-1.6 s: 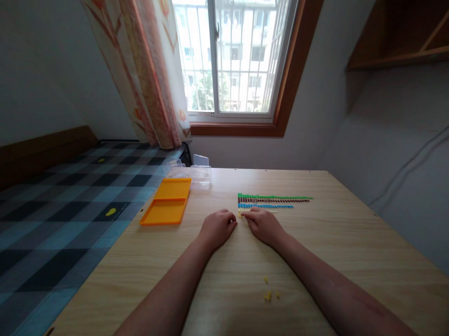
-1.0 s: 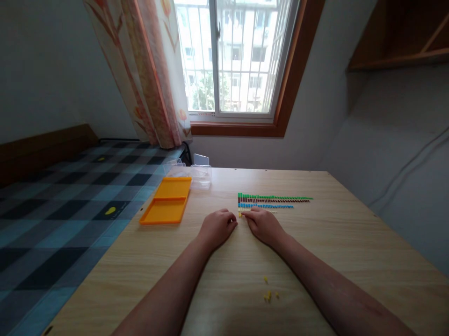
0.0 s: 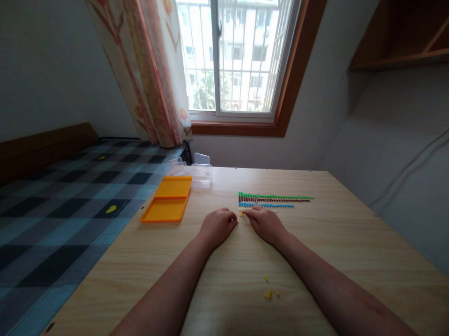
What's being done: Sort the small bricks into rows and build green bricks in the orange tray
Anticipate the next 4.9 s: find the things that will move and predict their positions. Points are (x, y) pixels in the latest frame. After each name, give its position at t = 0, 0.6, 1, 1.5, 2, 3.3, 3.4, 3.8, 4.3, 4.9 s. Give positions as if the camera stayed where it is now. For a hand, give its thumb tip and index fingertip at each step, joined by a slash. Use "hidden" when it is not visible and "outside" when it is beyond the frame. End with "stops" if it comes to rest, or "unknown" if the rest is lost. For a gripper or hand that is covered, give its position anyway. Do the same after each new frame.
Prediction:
small yellow brick: hidden hidden hidden (239, 224) (245, 218) stops
left hand: (235, 221)/(236, 223) (235, 221)/(236, 223) (235, 221)/(237, 223) (232, 219)/(235, 221) (232, 219)/(235, 222) (232, 220)/(235, 222) (232, 220)/(235, 222) (232, 219)/(235, 221) (233, 220)/(235, 222) (262, 259)/(250, 262)
right hand: (248, 215)/(241, 215) (248, 216)/(242, 218) (249, 214)/(241, 213) (247, 226)/(237, 227) (248, 217)/(246, 218) (249, 217)/(244, 219) (249, 217)/(243, 218) (250, 217)/(244, 216) (249, 217)/(244, 217) (259, 210)/(254, 213)

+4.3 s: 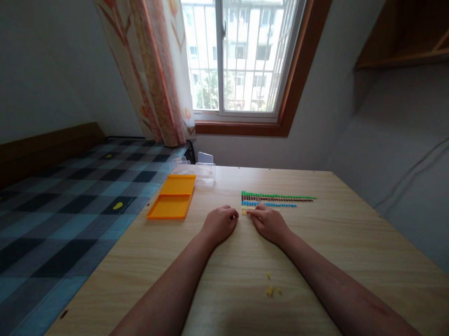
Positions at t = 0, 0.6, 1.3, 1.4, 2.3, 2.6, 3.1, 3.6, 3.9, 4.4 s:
small yellow brick: (269, 276) (269, 276) (268, 264) (267, 262) (263, 242) (261, 240) (259, 237) (258, 235) (259, 234) (252, 214)
left hand: (235, 218)/(238, 220) (264, 257)/(252, 259) (263, 265)/(269, 271) (263, 260)/(267, 266) (263, 241)/(261, 244) (257, 235)/(254, 238) (250, 237)/(253, 240) (251, 236)/(256, 239) (242, 220)/(247, 219) (234, 207)/(237, 206)
right hand: (252, 215)/(246, 216) (262, 209)/(256, 211) (275, 219)/(271, 226) (275, 218)/(270, 225) (268, 223)/(266, 231) (266, 231)/(266, 239) (265, 240)/(261, 242) (264, 238)/(259, 241) (262, 236)/(258, 238) (254, 215)/(252, 218)

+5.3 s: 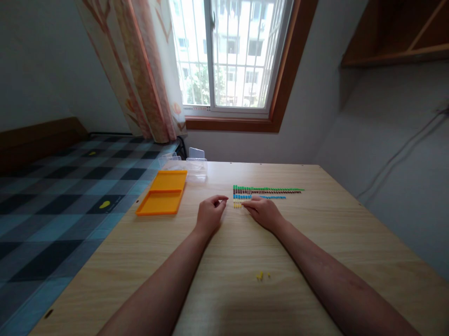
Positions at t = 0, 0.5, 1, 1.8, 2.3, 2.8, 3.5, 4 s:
small yellow brick: (262, 273) (262, 273) (264, 272) (256, 252) (252, 250) (252, 251) (250, 224) (248, 220)
left hand: (225, 200)/(228, 200) (240, 216)/(242, 218) (258, 270)/(267, 275) (250, 252)/(256, 256) (247, 251)/(252, 252) (246, 249)/(251, 253) (230, 205)/(233, 205) (227, 202)/(229, 202)
right hand: (245, 206)/(241, 207) (251, 204)/(249, 205) (258, 198)/(257, 201) (268, 194)/(264, 195) (270, 193)/(265, 194) (268, 195)/(262, 196) (254, 223)/(250, 225) (252, 219)/(247, 221)

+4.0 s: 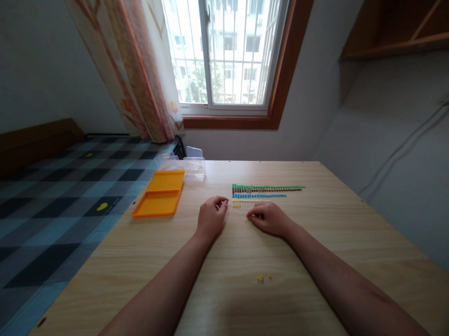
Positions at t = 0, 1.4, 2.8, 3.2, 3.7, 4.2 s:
small yellow brick: (247, 219) (243, 207) stops
small yellow brick: (270, 277) (270, 277) (249, 222) (245, 211) (245, 211) (245, 207)
right hand: (251, 219)/(247, 221) (250, 206)/(243, 205) (253, 224)/(252, 229) (247, 213)/(245, 216) (249, 214)/(245, 216) (248, 207)/(244, 207)

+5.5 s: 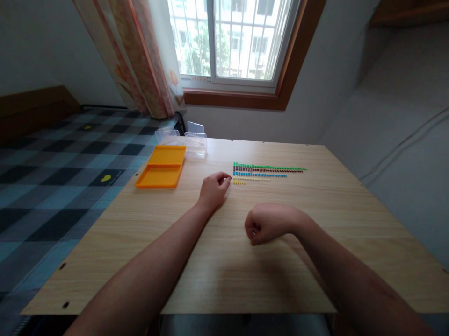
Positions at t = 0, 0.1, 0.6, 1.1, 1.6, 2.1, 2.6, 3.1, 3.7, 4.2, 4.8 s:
small yellow brick: (253, 243) (252, 241) (251, 193) (248, 192) (249, 193) (246, 185) stops
small yellow brick: (256, 247) (256, 247) (256, 247) (256, 247) (256, 247) (256, 247) (256, 247) (256, 247) (256, 241) (252, 201) (253, 197)
right hand: (257, 241)/(254, 242) (257, 238)/(254, 242) (254, 194)/(254, 199) (252, 192)/(248, 194) (253, 194)/(249, 198) (248, 186)/(245, 188) (249, 186)/(244, 187) (263, 239)/(259, 237) (261, 237)/(256, 242) (256, 201)/(254, 207) (259, 199)/(252, 201)

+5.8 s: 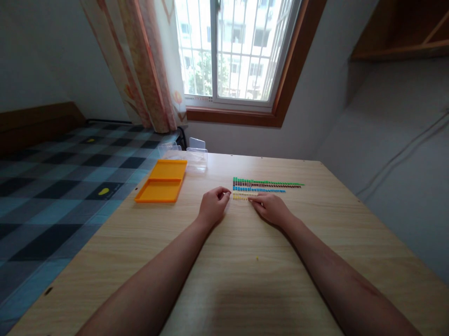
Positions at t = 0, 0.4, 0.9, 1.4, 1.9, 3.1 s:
small yellow brick: (257, 259) (257, 259) (257, 259) (258, 259) (252, 250) (251, 199)
right hand: (254, 202)/(248, 201) (254, 201)/(248, 200) (255, 219)/(250, 219) (262, 258)/(258, 259) (260, 245)/(257, 252) (255, 199)/(251, 200)

